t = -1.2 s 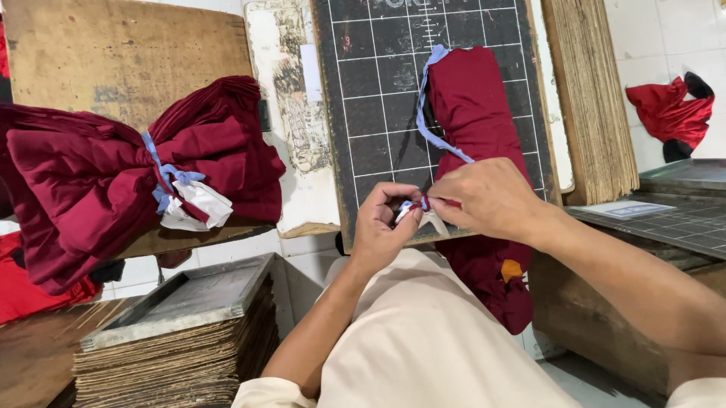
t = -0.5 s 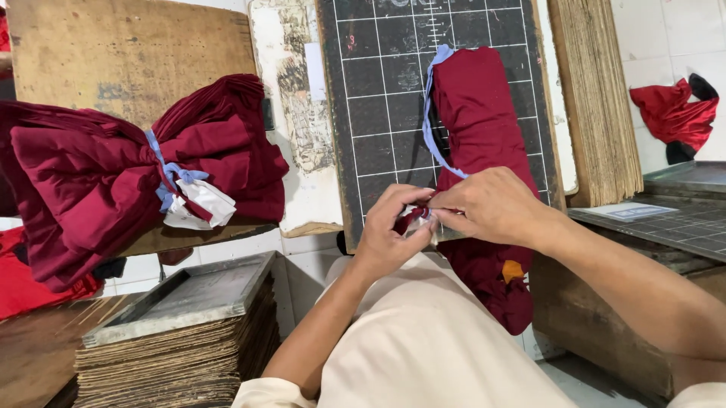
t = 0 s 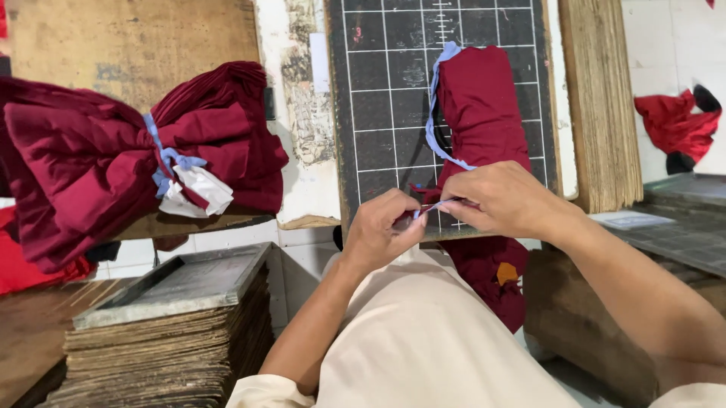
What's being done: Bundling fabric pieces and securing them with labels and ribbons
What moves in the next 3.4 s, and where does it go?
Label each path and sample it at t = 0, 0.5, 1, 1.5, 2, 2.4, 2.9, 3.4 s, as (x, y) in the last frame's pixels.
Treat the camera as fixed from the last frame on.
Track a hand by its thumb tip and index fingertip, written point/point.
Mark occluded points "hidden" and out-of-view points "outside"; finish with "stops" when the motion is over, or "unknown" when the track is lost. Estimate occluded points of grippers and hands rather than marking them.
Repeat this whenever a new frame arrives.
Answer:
blue ribbon with white labels and maroon strip: (437, 187) (466, 198) (516, 217) (503, 229) (519, 230) (561, 91) (300, 99) (216, 150)
left hand: (426, 217)/(422, 213) (445, 207)/(455, 192) (502, 232)/(501, 236) (487, 242)/(480, 221) (484, 249)/(442, 207) (331, 244)/(318, 237) (198, 243)/(190, 235) (188, 213)/(157, 218)
right hand: (445, 206)/(456, 205) (490, 193)/(484, 188) (539, 197)/(536, 197) (574, 169)/(555, 139) (548, 238)/(531, 230) outside/(686, 22) (331, 24)/(327, 29) (408, 101)/(402, 77)

